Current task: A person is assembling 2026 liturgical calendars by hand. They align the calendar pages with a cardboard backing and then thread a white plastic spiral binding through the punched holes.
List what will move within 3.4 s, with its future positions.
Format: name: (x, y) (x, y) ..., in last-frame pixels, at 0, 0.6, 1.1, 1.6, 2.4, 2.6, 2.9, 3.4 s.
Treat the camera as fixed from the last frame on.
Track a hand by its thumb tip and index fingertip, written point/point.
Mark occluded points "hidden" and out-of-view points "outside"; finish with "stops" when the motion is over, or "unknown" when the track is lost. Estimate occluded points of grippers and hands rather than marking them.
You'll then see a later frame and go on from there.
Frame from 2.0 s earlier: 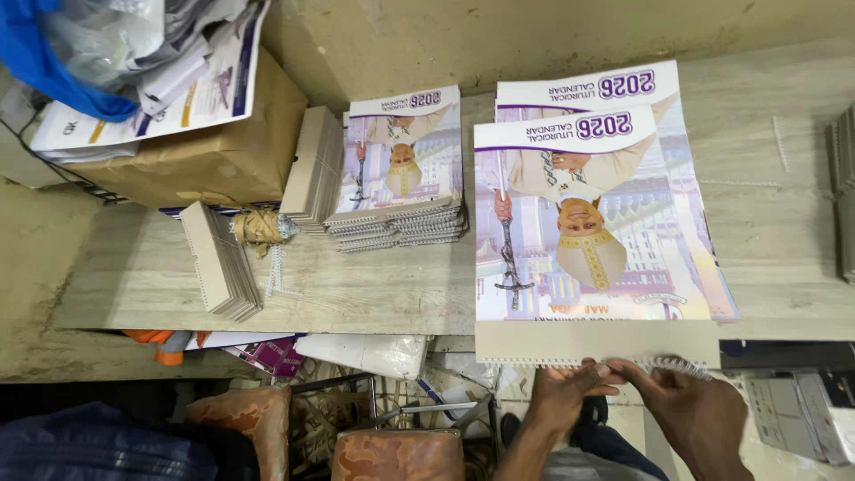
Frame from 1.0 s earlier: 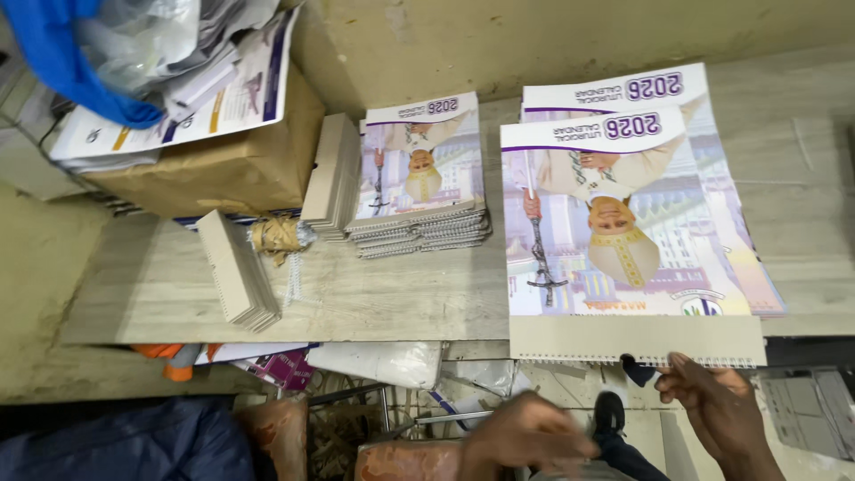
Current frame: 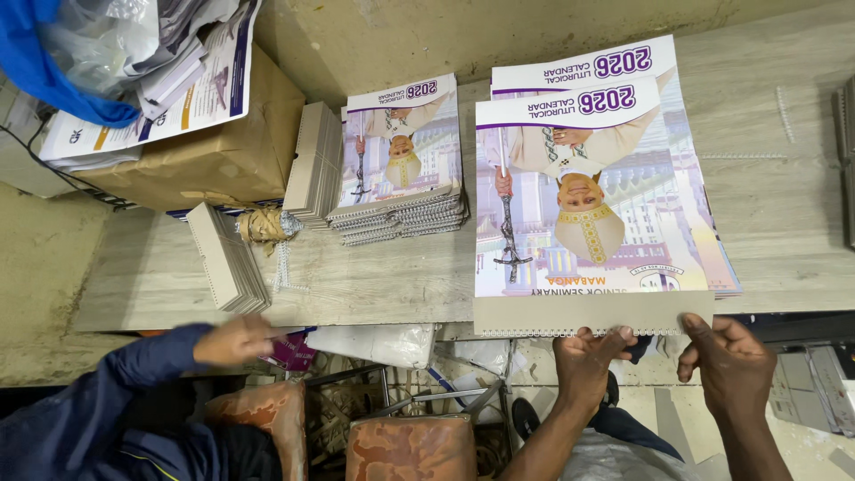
2026 liturgical calendar: (585, 207) (596, 219) (609, 220) (561, 183) (401, 144) stops
large bundle of white spiral bindings: (269, 224) (269, 224) (269, 224) (269, 224) (258, 220) (269, 224) (261, 222) (243, 212)
brown tape wrapping: (261, 224) (261, 224) (261, 224) (261, 224) hidden hidden hidden (227, 237)
left hand: (628, 336)/(628, 343) (517, 350)/(521, 361) (421, 280)/(429, 277) (417, 296)/(421, 304) (260, 221)/(255, 205) (265, 229)/(268, 208) (264, 233)/(263, 207) (250, 238)/(195, 200)
right hand: (686, 323)/(700, 335) (701, 339)/(702, 377) (673, 346)/(675, 407) (575, 324)/(565, 347) (405, 192)/(417, 205) (404, 212)/(432, 208) (420, 266)/(418, 255) (353, 239)/(363, 203)

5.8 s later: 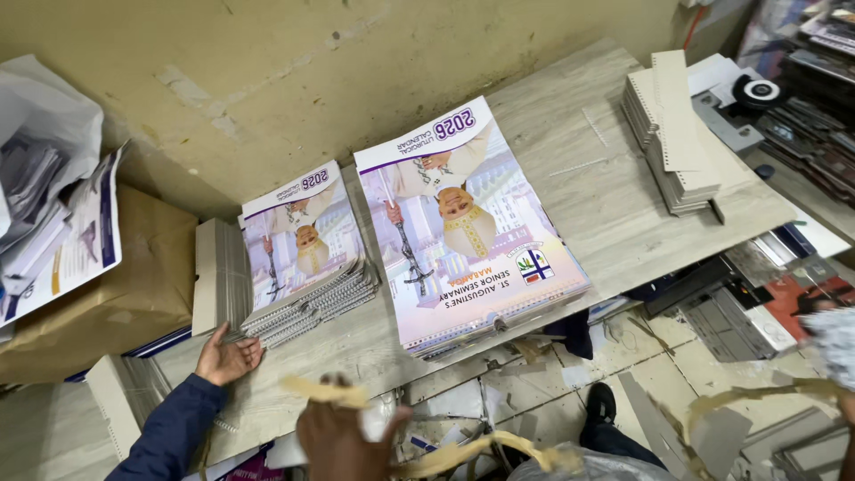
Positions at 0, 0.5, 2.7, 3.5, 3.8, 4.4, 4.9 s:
large bundle of white spiral bindings: hidden (617, 376) (585, 364) (589, 377) (604, 366) (609, 285) (623, 292)
brown tape wrapping: (488, 448) (617, 351) (585, 343) (638, 345) (574, 301) stops
left hand: (237, 307)/(273, 331) (258, 295)/(280, 304) (256, 301)/(265, 294) (258, 302)/(272, 304) (259, 285)/(276, 285) (289, 341)/(307, 282) (274, 356)/(311, 345)

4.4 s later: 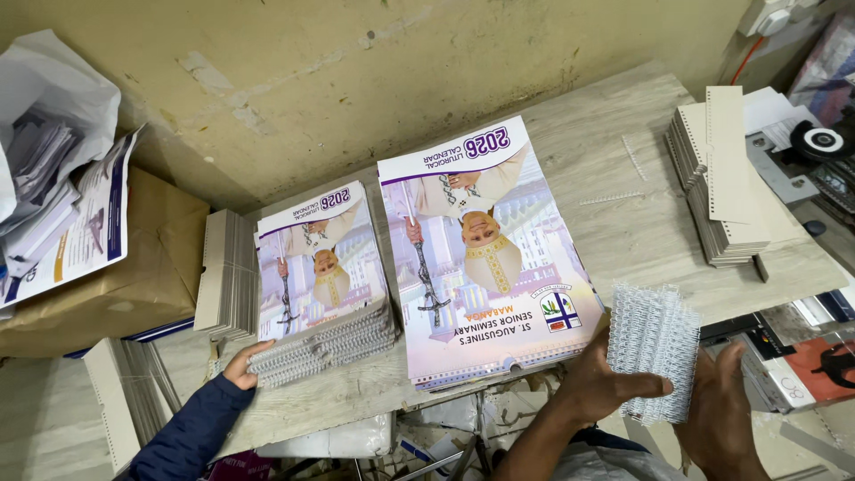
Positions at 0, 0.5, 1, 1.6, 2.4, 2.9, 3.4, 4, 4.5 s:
large bundle of white spiral bindings: (652, 354) (665, 362) (664, 378) (653, 373) (584, 313) (508, 341) (398, 355) (290, 305) (451, 236)
small bunch of white spiral bindings: hidden hidden (711, 387) (700, 381) (693, 278) (587, 105) (568, 144) stops
left hand: (297, 376)/(319, 306) (281, 400)/(320, 384) (677, 427)/(665, 390) (677, 424)/(657, 362) (590, 362)/(611, 303) (531, 391)/(548, 327) (415, 403)/(410, 335) (308, 309)/(307, 300) (472, 276)/(470, 238)
right hand: (734, 346)/(658, 332) (702, 367)/(690, 379) (690, 391)/(678, 380) (690, 374)/(663, 353) (677, 268)/(659, 260) (582, 101)/(571, 98) (614, 136)/(604, 135) (656, 259)/(638, 255) (574, 263)/(548, 201)

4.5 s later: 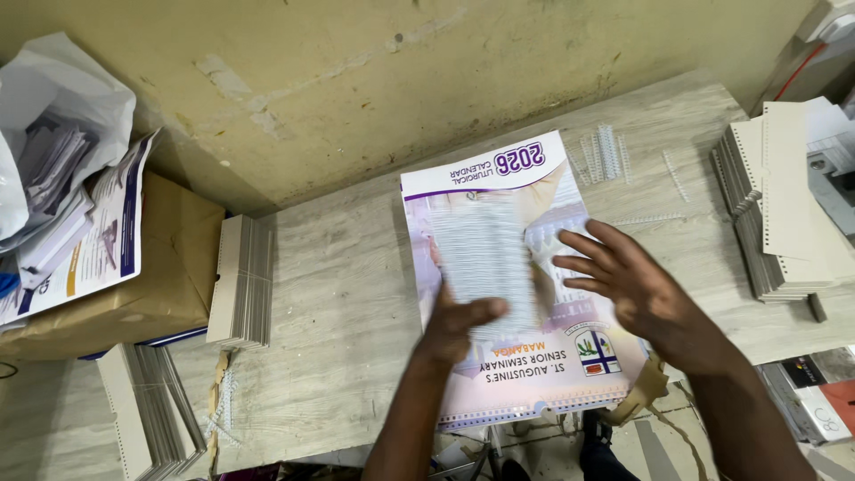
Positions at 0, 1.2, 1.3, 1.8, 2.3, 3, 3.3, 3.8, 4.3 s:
large bundle of white spiral bindings: (484, 267) (679, 112) (684, 110) stops
left hand: (505, 312)/(501, 266) (522, 385)/(496, 352) (525, 379)/(504, 350) (570, 348)/(551, 327) (555, 379)/(531, 356) (575, 386)/(555, 359) (581, 390)/(562, 364) (593, 403)/(567, 365) (673, 414)/(631, 371)
right hand: (624, 311)/(591, 234) (651, 122)/(698, 81) (646, 114)/(701, 71) (565, 143)/(607, 118) (569, 186)/(569, 146) (635, 252)/(638, 255) (591, 224)/(587, 220) (601, 243)/(610, 237) (673, 195)/(671, 202)

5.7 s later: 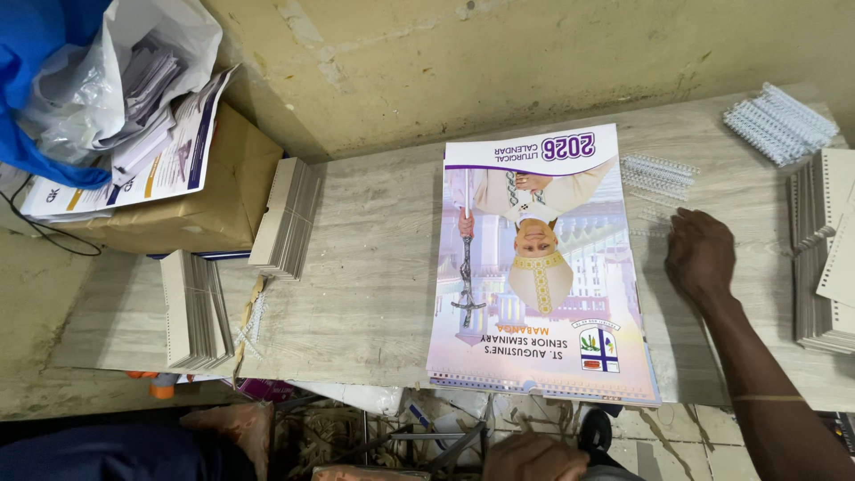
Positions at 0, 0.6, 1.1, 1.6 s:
single white spiral binding: (649, 231) (666, 254) (666, 254) hidden
left hand: (565, 473)/(585, 474) (581, 389)/(583, 361) (573, 373)/(570, 368) (534, 359)/(529, 322)
right hand: (671, 234)/(669, 223) (695, 422)/(687, 405) (692, 416)/(679, 391) (592, 254)/(582, 236)

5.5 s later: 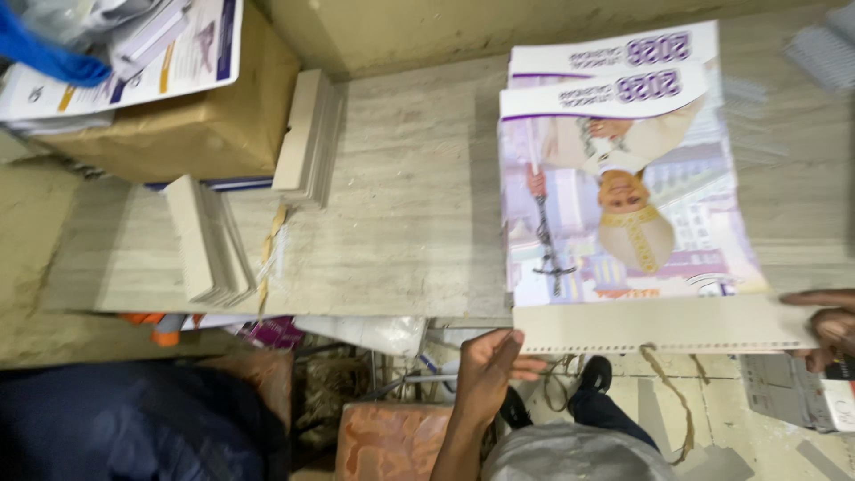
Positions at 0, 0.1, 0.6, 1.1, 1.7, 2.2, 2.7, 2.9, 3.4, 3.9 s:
punched cardboard backing strip: (657, 325) (648, 332) (637, 337) (658, 325) stops
single white spiral binding: hidden hidden (733, 132) (560, 356) (562, 356) (556, 357) (557, 354) (583, 351) stops
left hand: (522, 341)/(525, 331) (519, 346)/(525, 340) (509, 350)/(518, 356) (522, 345)/(525, 334) (527, 344)/(530, 354) (527, 341)/(523, 361) (541, 357)/(540, 343) (541, 354)/(540, 342) (540, 354)/(539, 345) (571, 354)/(581, 369)
right hand: (813, 330)/(785, 304) (828, 274)/(810, 261) (727, 164)/(746, 161) (571, 365)/(561, 364) (554, 365)/(553, 369) (554, 368)/(557, 366) (545, 356)/(566, 337) (534, 400)/(549, 433) (623, 358)/(626, 361) (664, 394)/(642, 441)

